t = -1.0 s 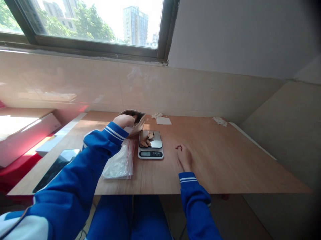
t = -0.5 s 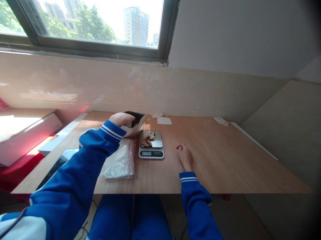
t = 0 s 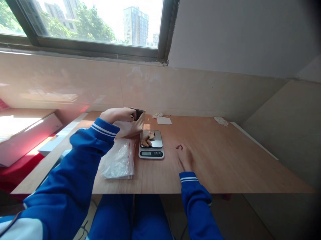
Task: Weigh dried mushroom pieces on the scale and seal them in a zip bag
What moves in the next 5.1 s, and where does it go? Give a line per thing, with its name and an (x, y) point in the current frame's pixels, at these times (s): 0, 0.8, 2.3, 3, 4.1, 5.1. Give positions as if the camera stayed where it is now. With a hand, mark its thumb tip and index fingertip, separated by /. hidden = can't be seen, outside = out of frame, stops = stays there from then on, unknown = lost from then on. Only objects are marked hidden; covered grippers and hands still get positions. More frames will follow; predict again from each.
dried mushroom slice with dark stem: hidden (154, 141) (178, 151) (179, 151) (176, 152) (184, 153)
tan dried mushroom pieces: hidden hidden (158, 169) (158, 138) (156, 141) (156, 141)
brown paper pouch: (130, 125) (124, 117) stops
left hand: (133, 118)/(135, 118) (154, 137)/(155, 137) (159, 170)/(157, 162) (155, 166)/(157, 164) (157, 166)/(158, 170) (121, 153)/(120, 156)
right hand: (181, 148)/(176, 148) (169, 148)/(167, 142) (175, 154)/(178, 149) (160, 139)/(165, 138) (177, 150)/(176, 150) (186, 152)/(185, 150)

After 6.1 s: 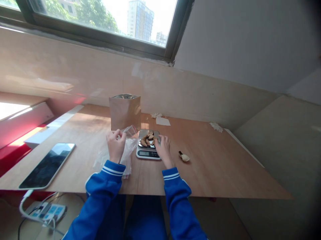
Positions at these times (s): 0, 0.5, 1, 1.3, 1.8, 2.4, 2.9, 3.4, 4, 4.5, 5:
clear zip bag: (125, 140) (127, 144) (128, 138) (127, 138) (128, 140) (131, 141) (130, 142) (131, 143) (135, 147) (133, 144) (147, 148)
pile of dried mushroom pieces: (146, 139) (146, 139) (146, 139) (146, 139) (146, 138) (136, 138) (131, 146) (132, 146) (131, 144) (131, 142) (145, 152)
tan dried mushroom pieces: (156, 141) (161, 138) (134, 136) (132, 146) (131, 146) hidden hidden hidden hidden hidden hidden
left hand: (123, 134)/(122, 140) (123, 140)/(124, 147) (123, 135)/(125, 129) (118, 132)/(122, 128) (119, 134)/(124, 130) (124, 135)/(127, 130) (121, 135)/(125, 131) (121, 135)/(125, 131) (130, 137)/(132, 131) (121, 137)/(124, 131) (131, 142)/(133, 140)
right hand: (157, 140)/(157, 136) (159, 139)/(159, 136) (138, 135)/(140, 132) (149, 131)/(146, 133) (145, 144)/(141, 141) (140, 136)/(140, 135) (145, 129)/(142, 130) (151, 137)/(148, 132) (135, 137)/(134, 136) (145, 145)/(147, 135) (160, 145)/(153, 145)

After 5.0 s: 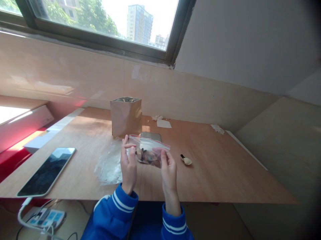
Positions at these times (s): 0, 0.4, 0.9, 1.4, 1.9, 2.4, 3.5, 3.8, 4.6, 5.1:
clear zip bag: (149, 153) (151, 161) (152, 163) (152, 163) (152, 164) (152, 165) (151, 165) stops
pile of dried mushroom pieces: (147, 157) (149, 165) (150, 167) (150, 166) (150, 167) (151, 168) (150, 168) (150, 169) stops
left hand: (134, 147)/(135, 145) (139, 149)/(141, 148) (140, 152)/(140, 151) (140, 152)/(140, 152) (139, 152)/(140, 152) (142, 154)/(142, 154) (145, 156)/(144, 156) (144, 156)/(143, 156) (147, 156)/(146, 157) (148, 159)/(148, 158)
right hand: (163, 150)/(156, 150) (168, 154)/(163, 154) (172, 156)/(167, 156) (170, 154)/(167, 155) (171, 155)/(167, 156) (168, 156)/(165, 157) (166, 157)/(164, 157) (165, 157)/(163, 157) (161, 158)/(160, 158) (158, 159)/(156, 160)

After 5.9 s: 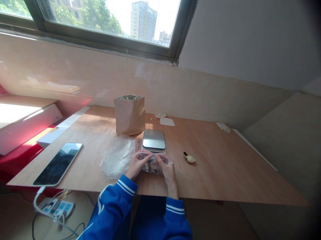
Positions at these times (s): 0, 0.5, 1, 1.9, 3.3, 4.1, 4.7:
clear zip bag: (153, 164) (153, 164) (152, 162) (152, 161) (185, 142) (188, 140) (188, 140)
dried mushroom slice with dark stem: (190, 158) (190, 158) (190, 158) (190, 158) hidden (170, 140) (162, 136)
pile of dried mushroom pieces: (152, 167) (152, 167) (150, 165) (150, 164) (186, 142) stops
left hand: (152, 155)/(152, 154) (152, 155)/(152, 156) (151, 154)/(150, 155) (141, 148)/(147, 153) (138, 147)/(146, 156) (138, 147)/(146, 156) (135, 147)/(143, 155)
right hand: (157, 155)/(156, 155) (154, 156)/(154, 156) (153, 154)/(152, 155) (164, 152)/(158, 154) (177, 143)/(180, 137) (167, 141)/(164, 137) (184, 146)/(180, 146)

